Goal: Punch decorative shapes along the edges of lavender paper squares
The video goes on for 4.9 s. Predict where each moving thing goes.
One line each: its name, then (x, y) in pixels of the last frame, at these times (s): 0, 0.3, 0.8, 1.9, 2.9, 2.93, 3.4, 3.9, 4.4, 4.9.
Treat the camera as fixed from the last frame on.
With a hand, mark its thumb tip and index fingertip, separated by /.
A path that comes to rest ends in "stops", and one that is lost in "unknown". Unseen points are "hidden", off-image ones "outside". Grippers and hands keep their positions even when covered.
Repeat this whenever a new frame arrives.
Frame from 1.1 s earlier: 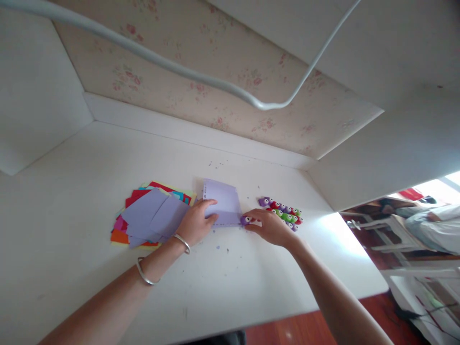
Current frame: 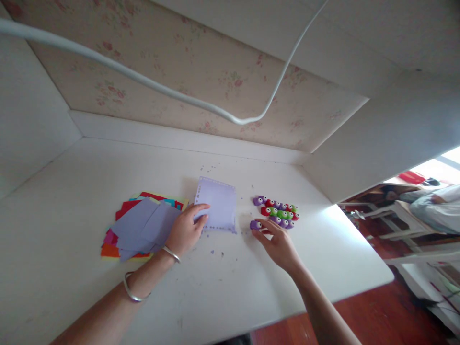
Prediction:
lavender paper square with punched edges: (216, 205) (215, 198) (217, 202) (211, 204) (217, 206) (218, 204) (231, 214) stops
purple craft punch: (255, 225) (257, 220) (262, 223) (265, 222) (268, 219) stops
left hand: (205, 214)/(209, 208) (204, 210)/(207, 206) (204, 210)/(203, 197) (205, 213)/(201, 199) (205, 217)/(210, 209) (205, 217)/(210, 209) (214, 226)/(215, 218) (209, 223)/(212, 216) stops
right hand: (255, 230)/(254, 222) (256, 227)/(256, 220) (262, 226)/(263, 217) (263, 224)/(267, 219) (266, 225)/(265, 228) (266, 225)/(265, 228) (251, 228)/(251, 218) (242, 226)/(245, 216) stops

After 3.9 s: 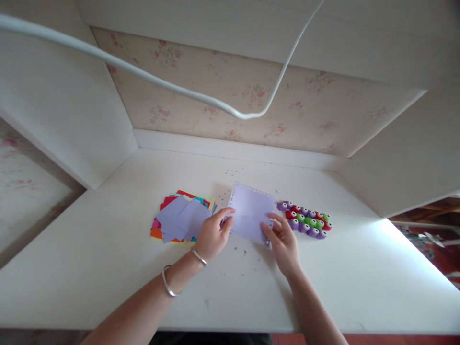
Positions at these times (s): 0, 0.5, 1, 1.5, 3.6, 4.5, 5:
lavender paper square with punched edges: (250, 213) (251, 213) (251, 212) (252, 213) (102, 214) (74, 221) (96, 212)
purple craft punch: (282, 206) (282, 206) (282, 206) (282, 206) (279, 204) (226, 164) (224, 166)
left hand: (233, 218)/(236, 213) (231, 217)/(237, 215) (232, 217)/(236, 214) (232, 217)/(236, 214) (162, 227)/(167, 215) (116, 224)/(118, 213) (175, 233)/(179, 208)
right hand: (265, 225)/(268, 217) (265, 226)/(266, 220) (267, 226)/(266, 220) (267, 225)/(265, 221) (283, 206)/(276, 201) (226, 166)/(226, 162) (259, 184)/(256, 180)

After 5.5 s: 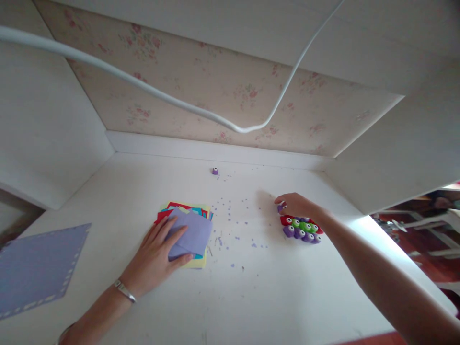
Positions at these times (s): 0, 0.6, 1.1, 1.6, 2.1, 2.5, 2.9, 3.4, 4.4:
purple craft punch: (281, 207) (227, 172) (223, 171) stops
red craft punch: hidden hidden hidden hidden (286, 212) (286, 212) (286, 213) (269, 195) (225, 172)
purple craft punch: hidden hidden hidden hidden hidden hidden hidden (276, 198) (231, 172)
left hand: (187, 255)/(185, 229) (187, 254)/(186, 228) (185, 247)/(187, 226) (185, 248)/(187, 227) (186, 249)/(187, 227) (185, 248)/(187, 228) stops
right hand: (285, 210)/(275, 205) (228, 174)/(227, 169) (228, 176)/(223, 168) (228, 176)/(226, 170) (293, 208)/(286, 206) (294, 214)/(287, 212) (298, 215)/(289, 216) (276, 195)/(271, 197) (230, 169)/(227, 168)

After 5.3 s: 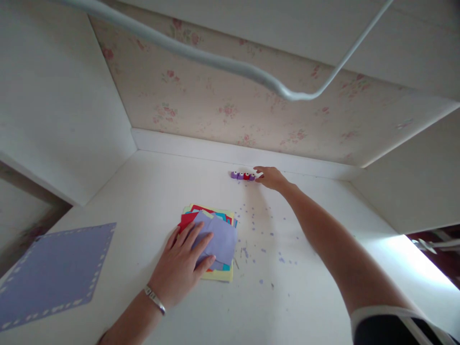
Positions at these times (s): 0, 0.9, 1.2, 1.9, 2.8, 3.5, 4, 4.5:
purple craft punch: hidden (320, 249) (308, 233) (265, 183) (257, 177) stops
red craft punch: (312, 234) (312, 234) (312, 234) (312, 234) (312, 234) (306, 223) (265, 190) (257, 183)
right hand: (256, 179)/(253, 170) (328, 248)/(318, 246) (316, 229)/(311, 232) (269, 180)/(263, 179) (265, 174)/(262, 168) (311, 224)/(308, 227) (270, 190)/(268, 190) (260, 183)/(259, 181)

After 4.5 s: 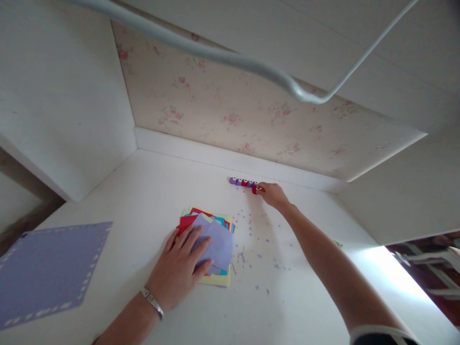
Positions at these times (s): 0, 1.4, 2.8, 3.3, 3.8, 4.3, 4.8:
purple craft punch: hidden hidden hidden (253, 195) (245, 189) stops

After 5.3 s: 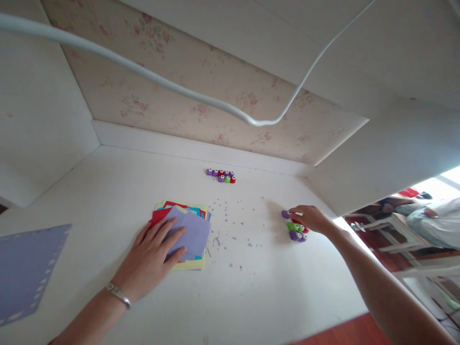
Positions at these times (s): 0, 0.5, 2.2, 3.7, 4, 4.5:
purple craft punch: (285, 214) (227, 186) (215, 178) stops
right hand: (291, 214)/(288, 213) (233, 186)/(231, 184) unknown

